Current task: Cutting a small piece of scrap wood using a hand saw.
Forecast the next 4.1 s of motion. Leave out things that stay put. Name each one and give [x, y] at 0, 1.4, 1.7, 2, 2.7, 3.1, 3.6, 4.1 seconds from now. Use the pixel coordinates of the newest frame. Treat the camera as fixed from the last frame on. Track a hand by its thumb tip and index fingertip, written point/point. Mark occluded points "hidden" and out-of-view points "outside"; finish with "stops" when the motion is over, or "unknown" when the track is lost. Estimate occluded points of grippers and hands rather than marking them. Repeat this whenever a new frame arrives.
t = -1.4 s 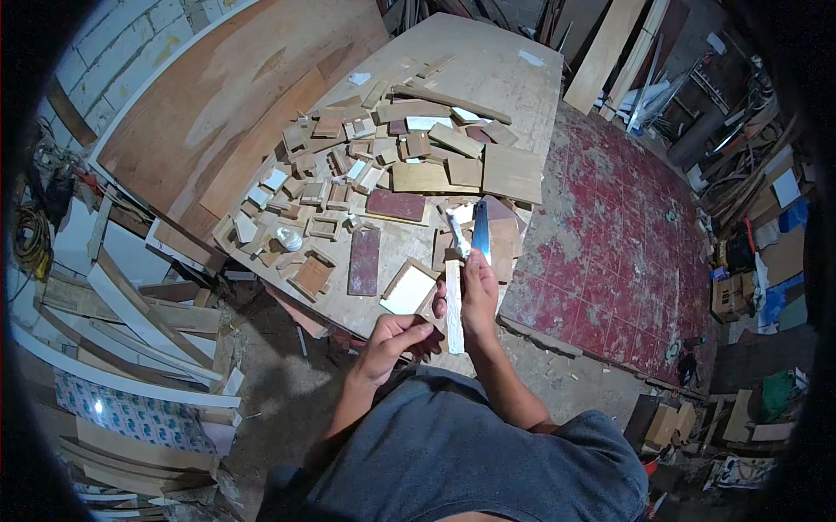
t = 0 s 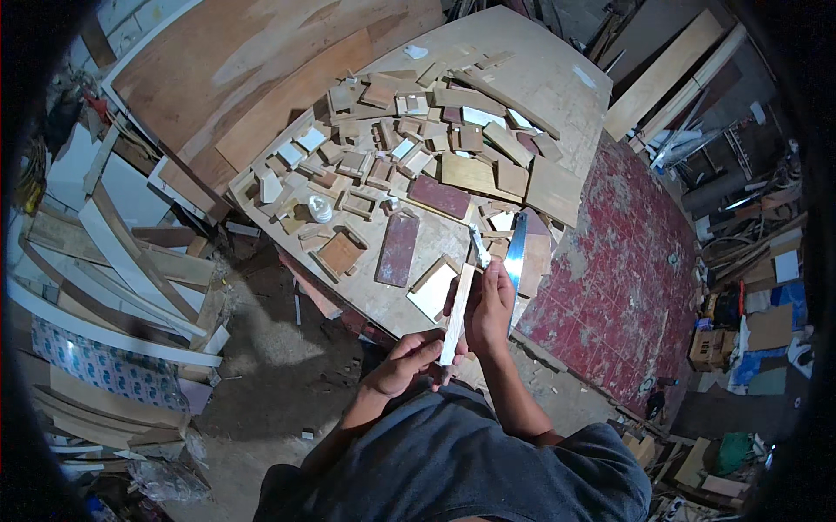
thin glue-coated wood strip: [457, 315] [260, 307] [266, 299] [265, 306] [260, 315] [261, 321] [278, 308] [358, 286]
white glue applicator stick: [479, 247] [323, 200] [321, 202] [323, 199] [329, 200] [335, 193] [335, 190] [403, 248]
left hand: [441, 343]/[462, 349] [260, 330]/[281, 324] [266, 322]/[285, 316] [266, 328]/[285, 322] [260, 339]/[282, 332] [261, 347]/[282, 337] [276, 333]/[297, 324] [342, 321]/[374, 319]
right hand: [495, 262]/[474, 267] [329, 192]/[340, 191] [326, 192]/[337, 190] [327, 187]/[337, 184] [327, 201]/[336, 194] [334, 187]/[344, 188] [356, 179]/[360, 189] [447, 267]/[450, 261]

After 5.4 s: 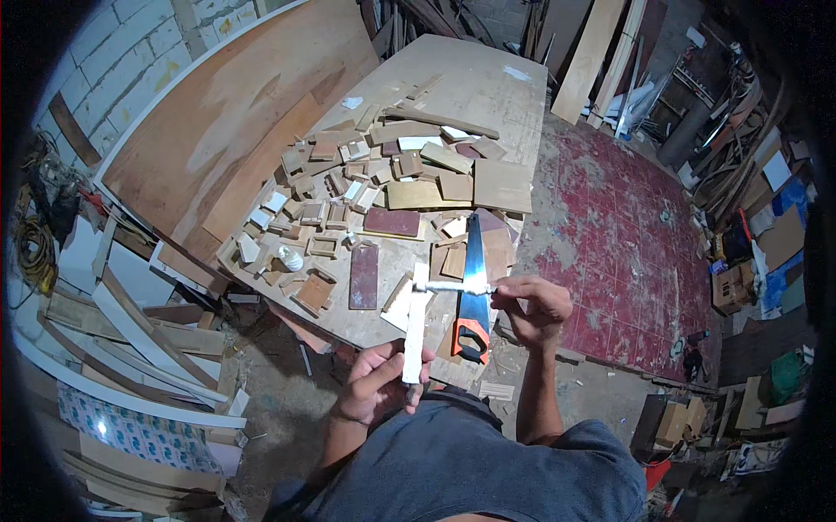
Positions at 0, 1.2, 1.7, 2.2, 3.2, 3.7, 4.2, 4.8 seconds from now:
thin glue-coated wood strip: [415, 324] [421, 314] [421, 313] [421, 312] [300, 315] [254, 331] [247, 334] [249, 339]
white glue applicator stick: [456, 286] [457, 280] [458, 270] [458, 268] [337, 251] [292, 250] [293, 247] [299, 252]
left hand: [396, 354]/[428, 354] [405, 349]/[433, 344] [408, 348]/[431, 347] [410, 348]/[436, 342] [292, 341]/[314, 335] [249, 348]/[266, 343] [244, 348]/[258, 343] [242, 353]/[260, 351]
right hand: [496, 297]/[500, 290] [499, 262]/[498, 268] [500, 265]/[500, 265] [499, 277]/[506, 273] [372, 249]/[362, 240] [297, 244]/[299, 242] stops

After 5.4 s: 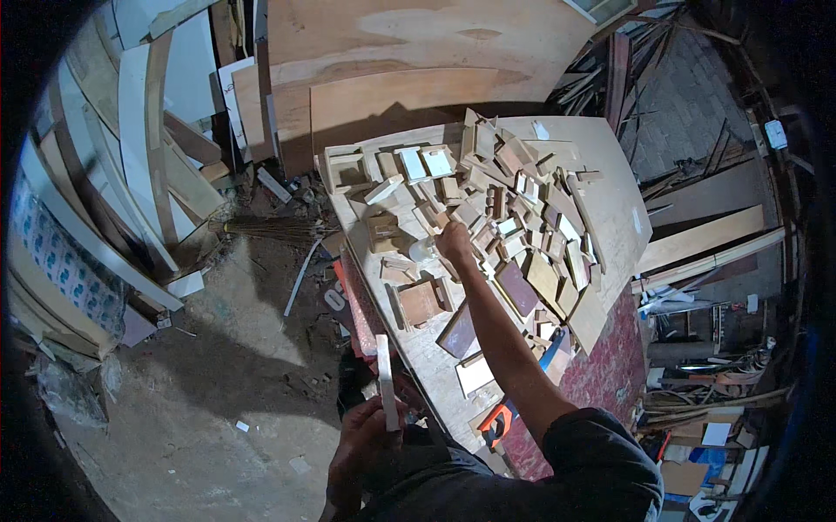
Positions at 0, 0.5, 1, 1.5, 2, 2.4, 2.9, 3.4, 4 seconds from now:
thin glue-coated wood strip: [387, 382] [369, 390] [388, 403] [499, 394] [569, 412] [582, 435] [601, 461] [604, 473] [605, 475]
white glue applicator stick: [430, 241] [435, 240] [451, 238] [569, 333] [603, 386] [620, 408] [614, 442] [620, 448] [624, 451]
left hand: [382, 411]/[396, 406] [368, 426]/[387, 411] [385, 437]/[400, 420] [483, 427]/[494, 418] [551, 441]/[551, 437] [567, 459]/[563, 460] [589, 482]/[585, 481] [591, 493]/[588, 490] [593, 496]/[591, 492]
right hand: [435, 238]/[444, 232] [437, 235]/[449, 234] [466, 229]/[475, 233] [601, 343]/[590, 346] [619, 405]/[624, 403] [629, 423]/[638, 425] [617, 457]/[625, 458] [624, 462]/[630, 462] [625, 465]/[633, 464]

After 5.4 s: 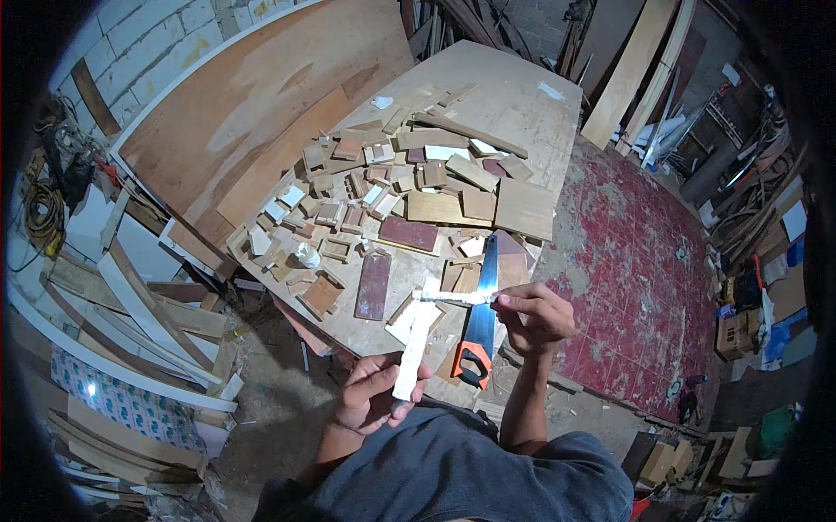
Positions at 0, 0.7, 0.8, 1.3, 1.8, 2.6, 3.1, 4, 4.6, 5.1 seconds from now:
thin glue-coated wood strip: [417, 341] [420, 330] [423, 336] [419, 345] [415, 347] [409, 344] [393, 346] [253, 354] [262, 351] [349, 328]
white glue applicator stick: [456, 298] [452, 335] [457, 327] [458, 314] [447, 360] [438, 359] [441, 294] [313, 239] hidden hidden
left hand: [390, 365]/[425, 370] [395, 355]/[430, 358] [397, 360]/[432, 362] [394, 365]/[427, 368] [391, 370]/[424, 370] [386, 368]/[418, 366] [369, 370]/[402, 369] [255, 372]/[266, 363] [267, 367]/[273, 358] [347, 346]/[351, 345]
right hand: [496, 303]/[503, 298] [499, 340]/[500, 333] [504, 334]/[508, 327] [502, 329]/[507, 324] [497, 360]/[503, 355] [484, 359]/[490, 356] [484, 307]/[488, 306] [320, 239]/[323, 236] [329, 251]/[332, 242] [464, 322]/[465, 339]

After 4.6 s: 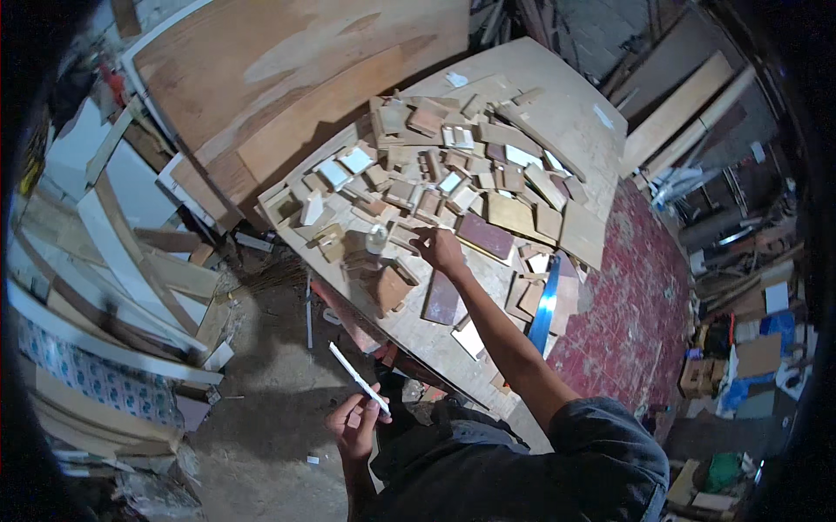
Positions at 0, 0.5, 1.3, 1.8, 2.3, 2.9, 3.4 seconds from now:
thin glue-coated wood strip: [359, 378] [445, 343] [452, 354] [456, 360] [464, 358] [456, 358] [449, 347]
left hand: [374, 401]/[374, 386] [445, 364]/[444, 361] [459, 359]/[457, 365] [469, 357]/[456, 364] [465, 353]/[452, 360] [450, 357]/[446, 365] [438, 338]/[431, 337]
right hand: [412, 243]/[414, 233] [533, 338]/[527, 353] [472, 376]/[474, 365] [474, 370]/[474, 363] [472, 367]/[472, 360] stops

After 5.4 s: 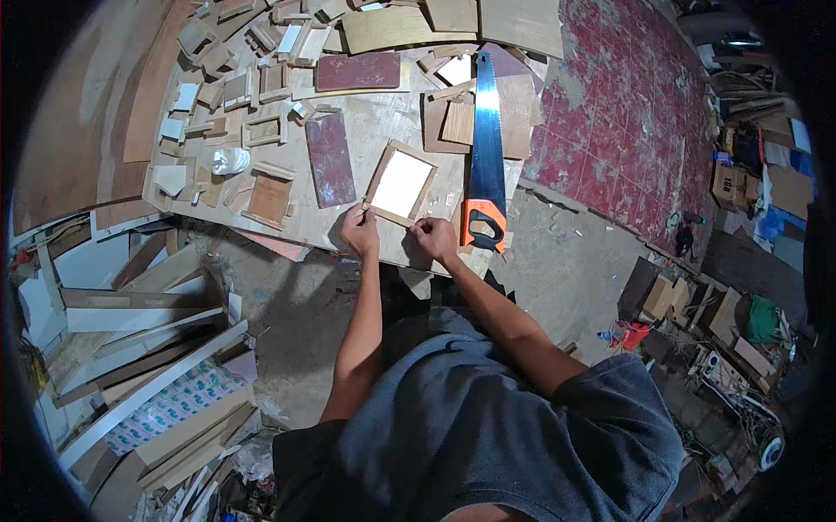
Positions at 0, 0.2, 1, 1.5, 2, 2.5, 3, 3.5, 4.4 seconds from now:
right hand: [413, 227]/[418, 228] [414, 226]/[418, 229] [412, 227]/[417, 226] [412, 225]/[418, 227] [413, 224]/[419, 227] [413, 222]/[417, 225] [430, 216]/[431, 220] [429, 220]/[433, 219] [425, 221]/[430, 221]

